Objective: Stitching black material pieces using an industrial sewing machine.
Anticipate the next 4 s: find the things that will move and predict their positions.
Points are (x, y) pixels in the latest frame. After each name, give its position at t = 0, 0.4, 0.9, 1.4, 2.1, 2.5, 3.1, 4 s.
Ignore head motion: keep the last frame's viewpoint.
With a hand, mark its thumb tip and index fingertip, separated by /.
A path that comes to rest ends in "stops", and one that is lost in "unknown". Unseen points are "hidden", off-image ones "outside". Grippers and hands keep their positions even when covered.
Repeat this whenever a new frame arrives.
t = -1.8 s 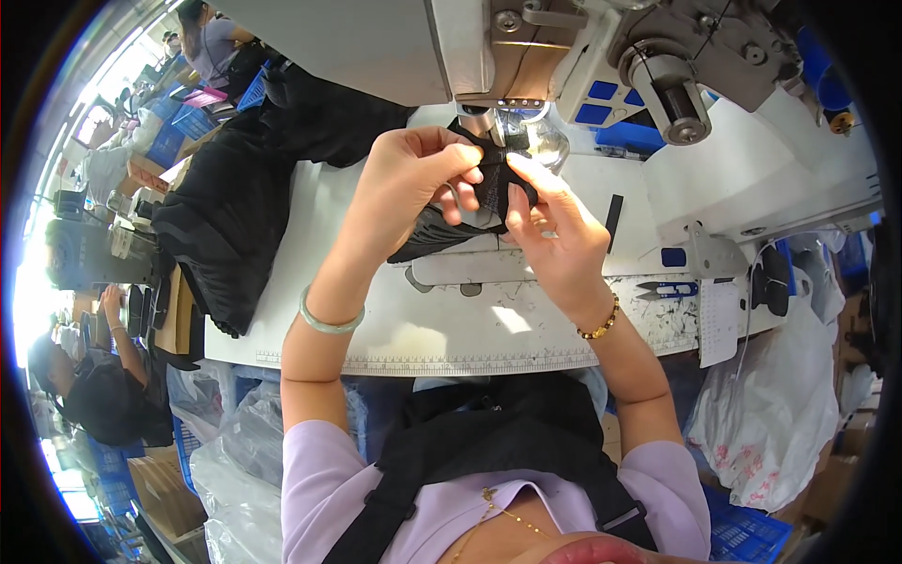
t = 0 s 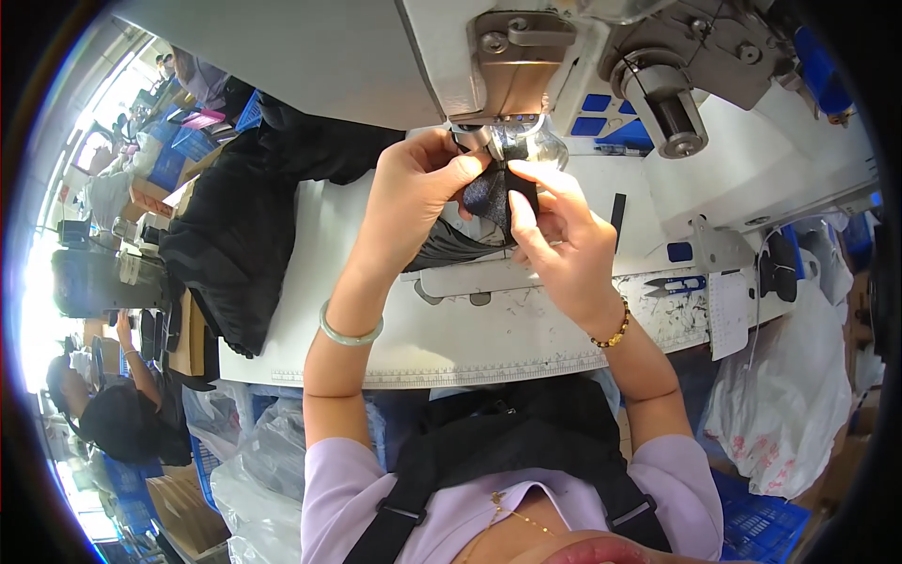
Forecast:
black shoe upper: (472, 228) (477, 231) (481, 231) (476, 223) (364, 293) (341, 296) (361, 297) (231, 324)
black webbing strap: (499, 169) (490, 165) (490, 176) (478, 165) hidden hidden (385, 319) hidden
left hand: (480, 152)/(482, 159) (472, 141)/(477, 154) (475, 155)/(482, 162) (460, 135)/(464, 145) (370, 274)/(355, 257) (328, 300)/(316, 242) (352, 292)/(340, 245) (204, 352)/(197, 342)
right hand: (509, 216)/(524, 169) (530, 195)/(558, 177) (529, 211)/(559, 194) (536, 193)/(562, 186) (434, 272)/(401, 187) (367, 281)/(349, 256) (412, 313)/(384, 330) (312, 387)/(286, 382)

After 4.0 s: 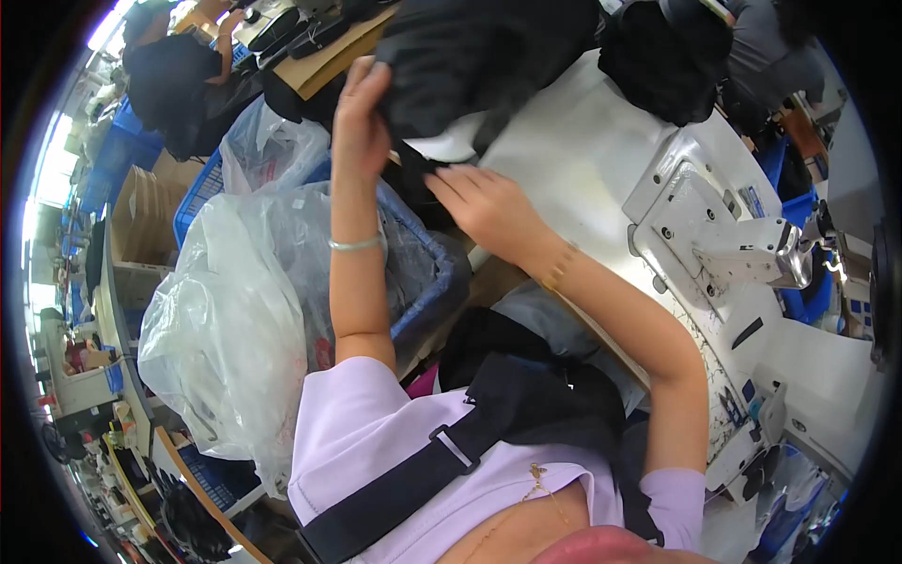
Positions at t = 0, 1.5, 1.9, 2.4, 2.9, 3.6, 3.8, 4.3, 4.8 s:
black shoe upper: hidden (703, 10) (705, 144) (742, 246) (745, 237) stops
black webbing strap: hidden hidden hidden hidden hidden (751, 331) (746, 336) (737, 341) (735, 332)
left hand: (390, 70)/(390, 56) outside (720, 134)/(709, 102) (782, 199)/(775, 200) (769, 170)/(763, 178) (687, 333)/(703, 333) (731, 332)/(753, 339) (732, 342)/(745, 335) (733, 330)/(741, 325)
right hand: (457, 206)/(436, 177) (636, 263)/(638, 259) (720, 267)/(720, 215) (767, 277)/(749, 282) (752, 283)/(742, 270) (751, 350)/(737, 345) (747, 357)/(733, 349) (736, 351)/(739, 344) (738, 340)/(739, 337)

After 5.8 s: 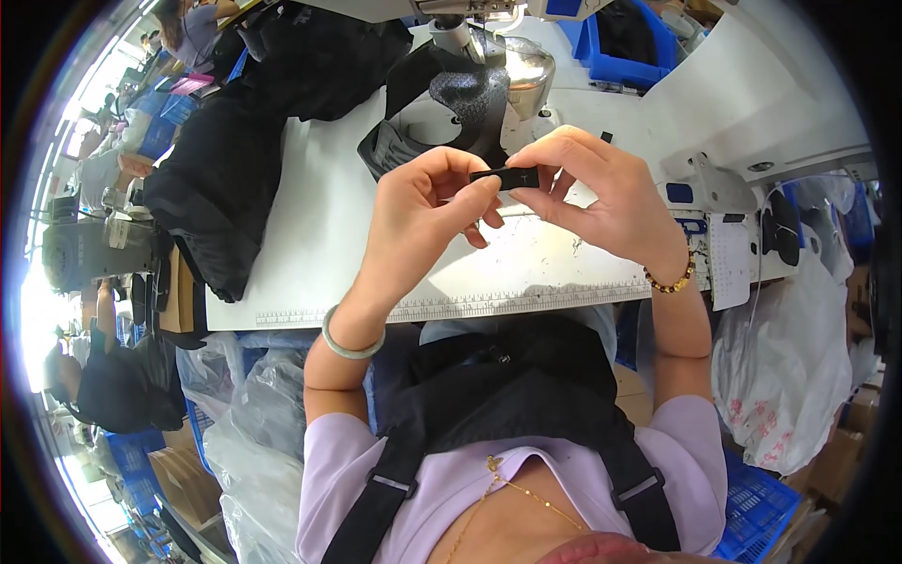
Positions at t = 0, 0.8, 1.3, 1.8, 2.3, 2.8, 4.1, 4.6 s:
black shoe upper: (444, 107) (468, 145) (470, 135) (457, 140) (456, 136) (461, 134) (467, 148) (458, 147)
black webbing strap: (507, 178) (488, 92) (487, 84) (482, 84) (485, 80) (486, 76) (472, 95) hidden
left hand: (494, 182)/(494, 182) (468, 92)/(462, 100) (457, 78)/(457, 90) (460, 78)/(453, 95) (463, 72)/(473, 70) (461, 65)/(472, 70) (458, 67)/(464, 73) (449, 46)/(461, 66)
right hand: (528, 200)/(519, 164) (511, 116)/(534, 131) (511, 121)/(523, 110) (499, 138)/(501, 88) (496, 136)/(503, 82) (497, 130)/(503, 80) (517, 131)/(550, 121) (539, 103)/(573, 88)

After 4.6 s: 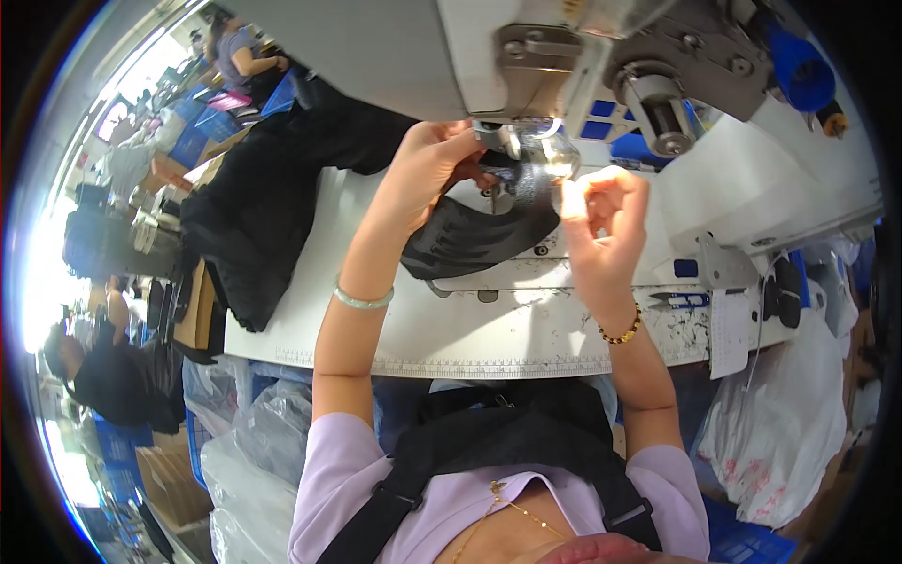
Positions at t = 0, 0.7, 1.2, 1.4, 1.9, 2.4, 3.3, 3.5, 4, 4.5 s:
black shoe upper: (486, 226) (370, 276) (345, 268) (366, 272) (383, 283) (279, 297) (238, 249) (238, 249) hidden hidden
black shoe upper: hidden hidden hidden hidden hidden hidden hidden hidden (342, 90) (183, 133)
left hand: (487, 130)/(496, 150) (356, 280)/(360, 246) (332, 263)/(318, 220) (337, 276)/(324, 230) (357, 293)/(333, 257) (243, 314)/(230, 288) (196, 283)/(201, 279) (212, 203)/(210, 197) (350, 80)/(341, 66) (128, 120)/(138, 94)
right hand: (563, 193)/(594, 181) (403, 282)/(406, 258) (365, 277)/(352, 270) (410, 304)/(378, 320) (395, 309)/(392, 282) (351, 375)/(321, 372) (293, 349)/(283, 340) (360, 322)/(345, 319) (461, 291)/(445, 294) (460, 283)/(443, 263)

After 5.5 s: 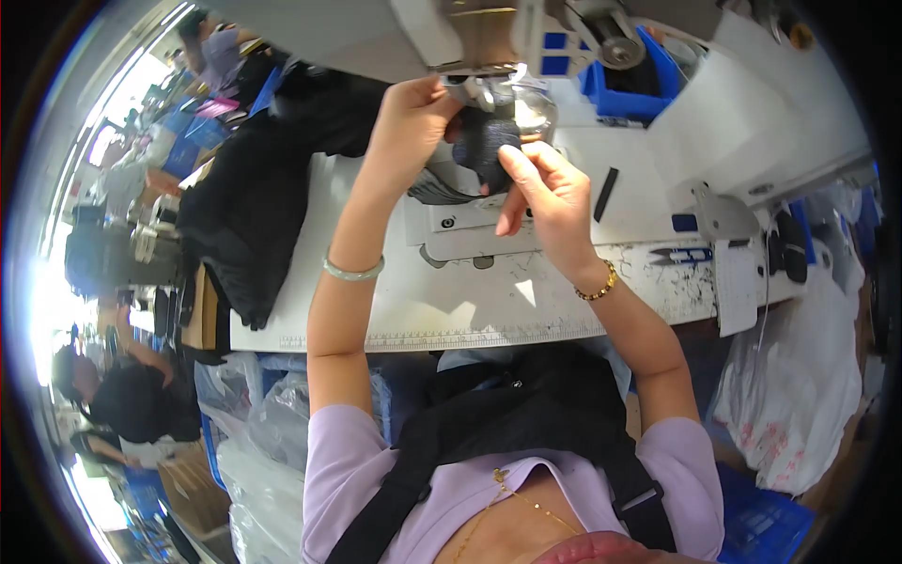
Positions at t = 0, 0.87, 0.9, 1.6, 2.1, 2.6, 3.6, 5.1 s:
black shoe upper: (476, 155) (457, 159) (457, 159) (457, 159) (457, 159) (457, 159) (457, 159) (471, 177)
black webbing strap: hidden (570, 208) (569, 211) (560, 262) (547, 257) (535, 249) (514, 220) (483, 127)
left hand: (463, 96)/(468, 103) (535, 247)/(541, 226) (540, 239)/(544, 215) (534, 240)/(553, 227) (541, 254)/(546, 235) (531, 245)/(533, 232) (498, 220)/(500, 220) (460, 121)/(459, 136)
right hand: (509, 155)/(494, 163) (599, 226)/(585, 231) (594, 234)/(579, 239) (569, 255)/(565, 249) (561, 253)/(561, 240) (545, 241)/(552, 232) (527, 247)/(518, 211) (505, 173)/(502, 131)

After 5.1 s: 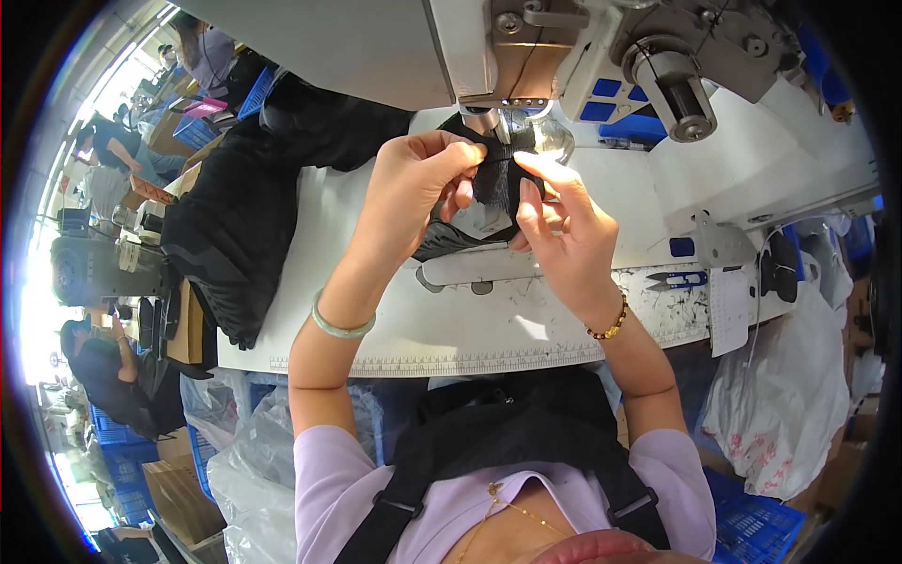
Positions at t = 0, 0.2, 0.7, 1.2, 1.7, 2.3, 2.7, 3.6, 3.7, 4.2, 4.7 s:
black shoe upper: (482, 204) (477, 206) (476, 207) (474, 204) (477, 207) (479, 211) (488, 199) (369, 313) (358, 289) (328, 269) (348, 270)
black webbing strap: (499, 154) (502, 155) (505, 155) (501, 152) (490, 153) (486, 170) (489, 149) hidden hidden hidden (365, 295)
left hand: (475, 145)/(472, 161) (477, 146)/(472, 165) (483, 143)/(491, 149) (478, 138)/(488, 143) (478, 121)/(485, 138) (477, 141)/(484, 149) (474, 109)/(484, 128) (385, 308)/(375, 291) (349, 301)/(341, 288) (319, 269)/(290, 220) (331, 275)/(308, 227)
right hand: (518, 202)/(519, 160) (516, 202)/(519, 163) (515, 206)/(522, 164) (510, 204)/(520, 160) (527, 185)/(553, 165) (533, 202)/(558, 193) (548, 180)/(570, 170) (433, 268)/(407, 233) (398, 262)/(404, 257) (328, 257)/(315, 231) (402, 289)/(369, 308)

